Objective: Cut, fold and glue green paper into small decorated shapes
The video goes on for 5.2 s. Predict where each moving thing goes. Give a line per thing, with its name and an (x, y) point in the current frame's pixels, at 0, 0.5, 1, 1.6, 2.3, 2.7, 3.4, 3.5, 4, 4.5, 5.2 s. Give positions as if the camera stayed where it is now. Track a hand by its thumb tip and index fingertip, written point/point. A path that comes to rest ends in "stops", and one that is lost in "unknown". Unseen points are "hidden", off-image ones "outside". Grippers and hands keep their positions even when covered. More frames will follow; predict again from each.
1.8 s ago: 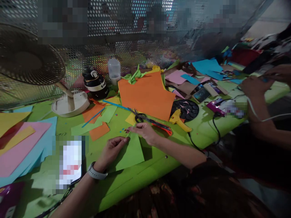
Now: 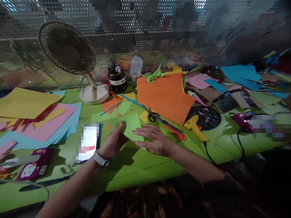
green paper sheet: (127, 126) (129, 129) (130, 134) (133, 131) (132, 132) (132, 131) (133, 130) stops
right hand: (142, 145)/(135, 143) (140, 141)/(135, 138) (140, 140)/(138, 140) (140, 138)/(140, 139) (139, 138)/(141, 137) (140, 138)/(141, 138) (139, 138)/(141, 137) (140, 138)/(142, 137) (149, 136)/(150, 136) (152, 134)/(152, 131) (136, 155)/(137, 136)

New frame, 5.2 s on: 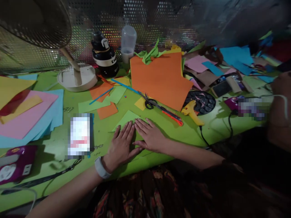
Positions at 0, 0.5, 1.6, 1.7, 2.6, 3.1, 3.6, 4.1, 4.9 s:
left hand: (141, 148)/(136, 125) (142, 148)/(136, 126) (130, 153)/(113, 131) (130, 153)/(113, 131) (127, 149)/(114, 131) (132, 130)/(124, 137) (120, 132)/(106, 142) (118, 127)/(115, 128) (124, 132)/(126, 132)
right hand: (134, 144)/(134, 125) (134, 144)/(134, 126) (140, 129)/(143, 120) (129, 129)/(136, 128) (146, 126)/(155, 127) (134, 131)/(141, 130) (133, 131)/(142, 130) (136, 131)/(138, 125) (136, 129)/(137, 127)

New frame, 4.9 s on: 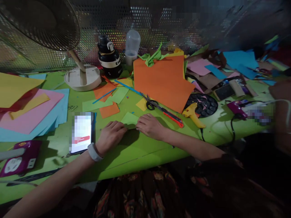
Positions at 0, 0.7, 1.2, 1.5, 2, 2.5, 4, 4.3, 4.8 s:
green paper sheet: (130, 121) (130, 121) (128, 121) (133, 118) (133, 118) (134, 118) (136, 118) (135, 117) (134, 120)
left hand: (125, 131)/(127, 131) (125, 131)/(127, 131) (120, 129)/(120, 129) (142, 137)/(137, 122) (146, 141)/(136, 122) (146, 141)/(136, 121) (145, 140)/(138, 121) (145, 141)/(138, 121) (139, 146)/(129, 123)
right hand: (137, 128)/(138, 127) (136, 128)/(138, 128) (135, 126)/(137, 126) (138, 125)/(141, 126) (138, 125)/(140, 125) (138, 125)/(142, 125) (140, 136)/(139, 123) (141, 135)/(139, 124) (143, 139)/(142, 124)

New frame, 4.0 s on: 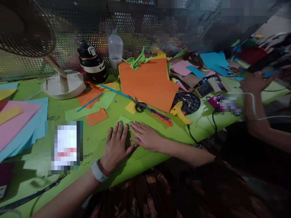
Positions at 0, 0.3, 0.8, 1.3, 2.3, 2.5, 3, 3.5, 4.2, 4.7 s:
green paper sheet: (126, 122) (125, 122) (124, 125) (122, 127) (125, 126) (123, 126) (123, 126) (122, 126) (118, 125) (121, 120)
left hand: (136, 144)/(128, 126) (136, 145)/(128, 125) (131, 151)/(118, 129) (129, 154)/(120, 131) (130, 153)/(120, 130) (129, 153)/(119, 130) (126, 134)/(117, 141) (112, 138)/(100, 144) (112, 134)/(107, 144) (119, 117)/(121, 121)
right hand: (131, 140)/(129, 128) (132, 139)/(130, 129) (134, 143)/(132, 128) (143, 132)/(143, 124) (144, 127)/(152, 126) (130, 131)/(138, 130) (127, 135)/(133, 134) (125, 135)/(133, 134) (127, 129)/(128, 129) (122, 126)/(123, 126)

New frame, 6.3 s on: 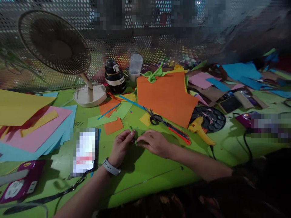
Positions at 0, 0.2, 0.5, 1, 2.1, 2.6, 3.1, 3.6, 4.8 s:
green paper sheet: (136, 136) (137, 135) (136, 136) (138, 134) (139, 135) (140, 136) (132, 130) (140, 131) (138, 130)
left hand: (135, 133)/(135, 135) (136, 134)/(137, 136) (135, 134)/(137, 135) (139, 138)/(138, 138) (137, 136)/(139, 137) (137, 136)/(139, 135) (124, 129)/(124, 129) (130, 135)/(129, 132) (134, 135)/(132, 138)
right hand: (138, 145)/(136, 142) (137, 145)/(138, 139) (136, 145)/(138, 143) (138, 141)/(142, 141) (139, 138)/(139, 136) (139, 138)/(139, 137) (146, 124)/(148, 120) (141, 135)/(139, 129) (143, 131)/(142, 128)

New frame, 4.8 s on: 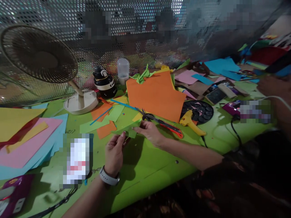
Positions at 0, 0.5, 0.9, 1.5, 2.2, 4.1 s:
left hand: (125, 135)/(124, 138) (125, 134)/(124, 137) (125, 135)/(124, 137) (126, 134)/(125, 137) (128, 135)/(126, 138) (134, 144)/(128, 131)
right hand: (134, 129)/(133, 127) (136, 124)/(138, 128) (139, 120)/(138, 120) (131, 131)/(138, 133) (132, 132)/(138, 134) (134, 134)/(138, 134)

